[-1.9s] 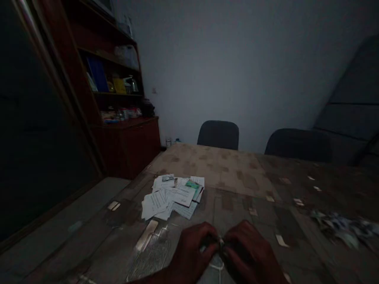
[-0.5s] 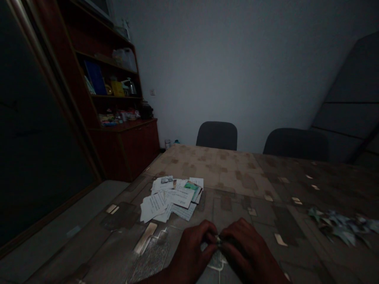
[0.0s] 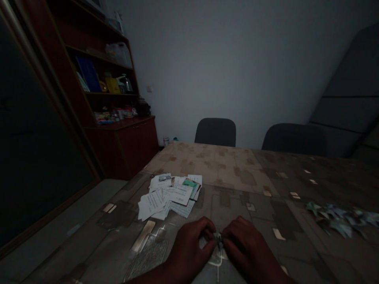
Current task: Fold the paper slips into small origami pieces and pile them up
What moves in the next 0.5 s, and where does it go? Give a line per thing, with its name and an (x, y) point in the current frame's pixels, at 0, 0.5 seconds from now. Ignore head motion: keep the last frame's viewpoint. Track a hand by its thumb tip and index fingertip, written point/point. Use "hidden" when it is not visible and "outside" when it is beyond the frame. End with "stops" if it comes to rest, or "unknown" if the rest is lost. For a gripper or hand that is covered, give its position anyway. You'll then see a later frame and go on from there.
left hand: (211, 243)/(216, 238) (209, 232)/(212, 232)

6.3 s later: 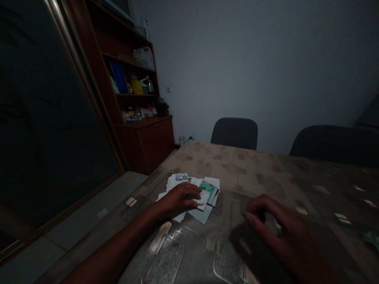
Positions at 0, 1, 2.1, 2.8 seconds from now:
white printed paper slip: hidden (230, 234) (248, 264) (245, 262)
left hand: (198, 205)/(201, 201) (199, 191)/(205, 187) (238, 282)/(236, 274) (230, 266)/(232, 266)
right hand: (248, 218)/(247, 218) (242, 236)/(233, 233) (263, 279)/outside (251, 257)/(258, 267)

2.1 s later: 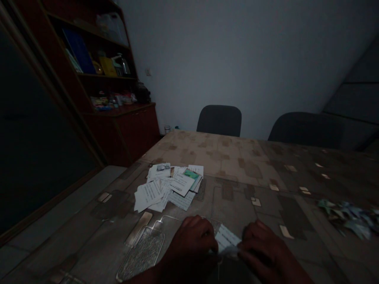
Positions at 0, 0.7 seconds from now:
left hand: (218, 256)/(215, 251) (210, 245)/(212, 245)
right hand: (239, 251)/(239, 261) (230, 233)/(235, 241)

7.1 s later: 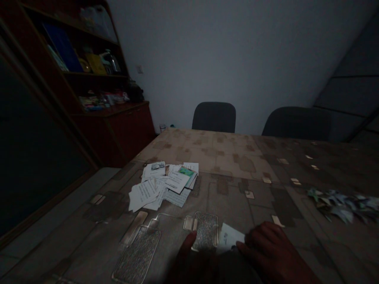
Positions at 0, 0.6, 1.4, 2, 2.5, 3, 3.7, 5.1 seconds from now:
white printed paper slip: (230, 239) (231, 238) (222, 230) (214, 240) (221, 238) (220, 241) (219, 237) (218, 226)
left hand: (219, 271)/(221, 271) (226, 257)/(222, 264) (219, 239)/(216, 244) (212, 236)/(217, 241) (201, 231)/(209, 235) (215, 238)/(214, 242) (209, 233)/(205, 238) (218, 230)/(205, 235)
right hand: (247, 254)/(239, 249) (250, 245)/(244, 244) (232, 234)/(230, 243) (223, 234)/(223, 241) (233, 223)/(236, 235) (228, 233)/(231, 242) (246, 205)/(248, 219) (225, 234)/(231, 243)

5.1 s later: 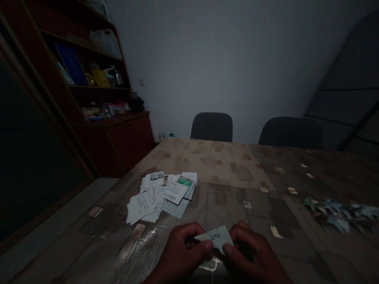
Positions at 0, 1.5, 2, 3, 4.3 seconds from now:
white printed paper slip: (217, 238) (218, 243) (215, 241) (224, 221) (216, 235)
left hand: (216, 242)/(204, 248) (211, 251)/(210, 260) (206, 251)/(203, 256) (197, 226)/(196, 230) (212, 235)/(205, 241)
right hand: (224, 246)/(230, 257) (227, 249)/(225, 254) (230, 248)/(230, 254) (231, 226)/(240, 241) (231, 236)/(227, 244)

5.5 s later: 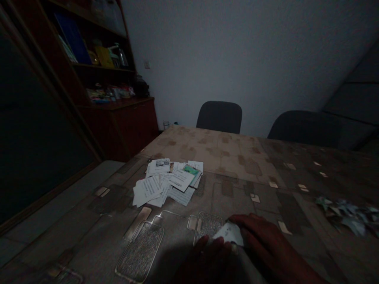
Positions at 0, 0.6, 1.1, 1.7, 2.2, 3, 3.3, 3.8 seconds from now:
white printed paper slip: (229, 234) (236, 231) (225, 237) (224, 239) (225, 244) (222, 240) stops
left hand: (228, 280)/(233, 261) (227, 266)/(227, 263) (222, 228)/(222, 233) (217, 240)/(220, 226) (218, 248)/(217, 239) (221, 249)/(218, 232) (220, 249)/(217, 235) (217, 251)/(218, 237)
right hand: (242, 231)/(229, 220) (245, 234)/(237, 234) (233, 242)/(231, 245) (231, 242)/(229, 245) (234, 238)/(229, 235) (236, 253)/(229, 235) (236, 253)/(229, 241) (237, 253)/(228, 236)

